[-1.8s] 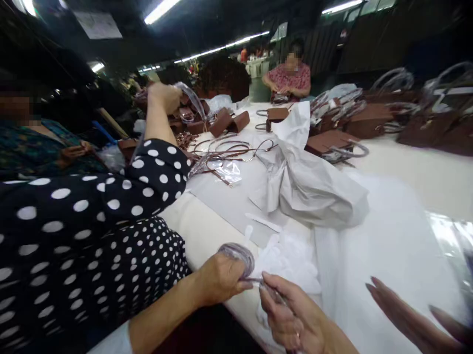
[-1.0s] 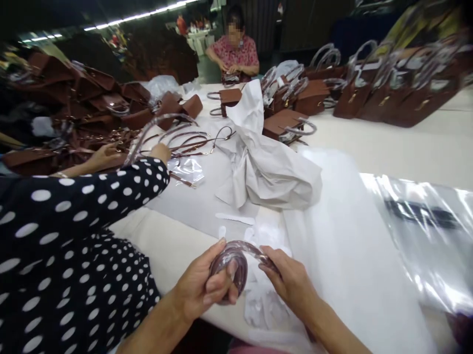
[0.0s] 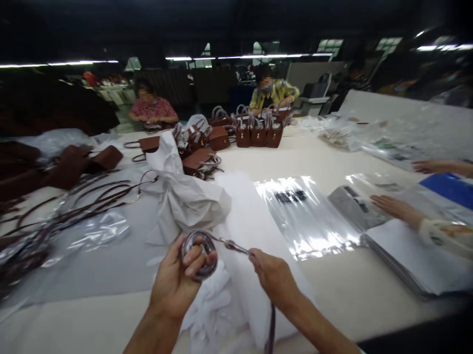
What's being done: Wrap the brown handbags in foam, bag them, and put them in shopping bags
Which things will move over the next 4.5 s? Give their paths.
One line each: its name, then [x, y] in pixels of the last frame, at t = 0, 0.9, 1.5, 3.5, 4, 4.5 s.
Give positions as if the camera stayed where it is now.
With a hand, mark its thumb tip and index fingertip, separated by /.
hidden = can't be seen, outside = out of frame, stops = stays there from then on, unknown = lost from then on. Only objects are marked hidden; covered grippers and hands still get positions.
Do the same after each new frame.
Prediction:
plastic-sleeved brown strap: [200, 255] [220, 271] [235, 311] hidden hidden [241, 322]
left hand: [187, 244]/[194, 246] [225, 259]/[230, 259] [251, 330]/[246, 337] unknown
right hand: [251, 261]/[247, 263] [234, 349]/outside [265, 328]/[268, 323] [340, 309]/[324, 290] [406, 284]/[424, 283] unknown

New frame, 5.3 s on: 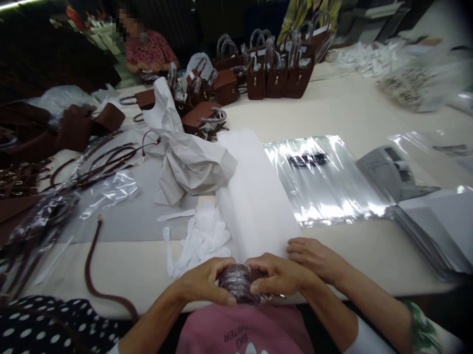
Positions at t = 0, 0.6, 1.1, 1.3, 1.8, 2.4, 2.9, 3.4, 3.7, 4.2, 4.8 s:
plastic-sleeved brown strap: [236, 281] [241, 273] [241, 305] [236, 318] [235, 281] [235, 276] [224, 268] [139, 252] [137, 255] [137, 244] [177, 213]
white tie strip: [176, 214] [176, 214] [176, 214] [176, 214] [176, 214] [176, 214] [176, 214] [176, 214] [177, 219] [177, 213] [239, 218]
left hand: [236, 308]/[238, 283] [243, 270]/[237, 266] [246, 336]/[245, 303] [236, 345]/[237, 310] [230, 321]/[234, 298] [230, 301]/[229, 293] [218, 299]/[216, 294] [140, 270]/[141, 261] [140, 269]/[139, 261] [136, 260]/[135, 253] [170, 225]/[174, 226]
right hand: [252, 294]/[248, 288] [255, 269]/[250, 261] [259, 316]/[250, 309] [254, 343]/[252, 331] [240, 316]/[237, 312] [236, 286]/[233, 276] [225, 263]/[227, 265] [147, 227]/[152, 229] [170, 217]/[173, 218] [169, 218]/[172, 216] [220, 210]/[228, 215]

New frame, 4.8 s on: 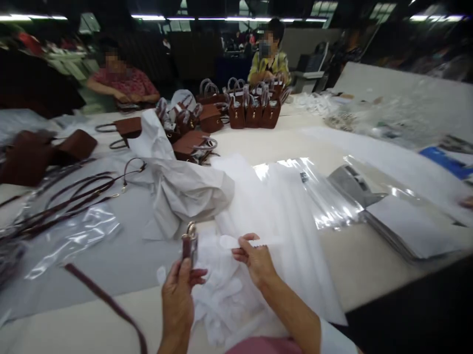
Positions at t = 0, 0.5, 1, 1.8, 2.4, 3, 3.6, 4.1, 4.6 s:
plastic-sleeved brown strap: [190, 248] [249, 250] [275, 240] [289, 248] [287, 249] [287, 246] [283, 246] stops
white tie strip: [248, 243] [275, 256] [284, 279] [282, 252] [277, 254] [278, 251] [274, 252] hidden hidden
left hand: [186, 263]/[185, 264] [251, 263]/[250, 258] [282, 261]/[278, 252] [292, 268]/[293, 258] [285, 252]/[284, 252] [285, 257]/[282, 255] [282, 260]/[283, 256] stops
right hand: [237, 237]/[242, 241] [260, 246]/[260, 251] [303, 278]/[294, 275] [298, 255]/[291, 257] [294, 254]/[293, 262] [294, 254]/[289, 258] [291, 250]/[282, 247] [286, 250]/[280, 249] [284, 250]/[280, 249]

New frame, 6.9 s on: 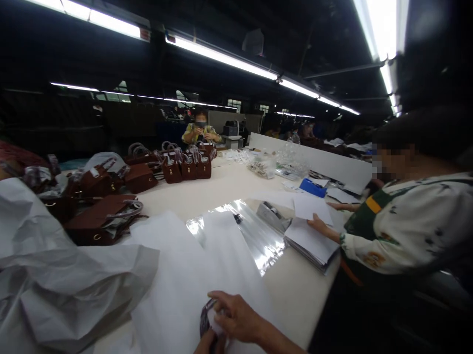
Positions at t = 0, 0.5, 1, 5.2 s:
plastic-sleeved brown strap: [214, 320] [235, 292] [253, 269] hidden
white tie strip: [214, 320] [236, 293] [255, 270] hidden

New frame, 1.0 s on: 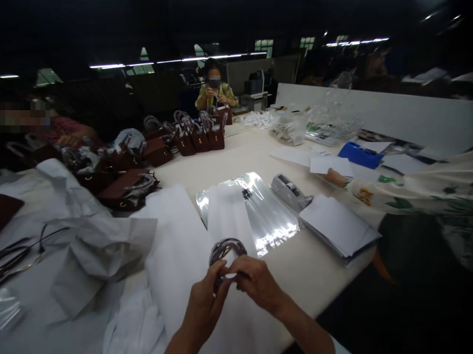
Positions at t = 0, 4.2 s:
left hand: [224, 287]/[223, 270] outside
right hand: [231, 278]/[227, 284] outside

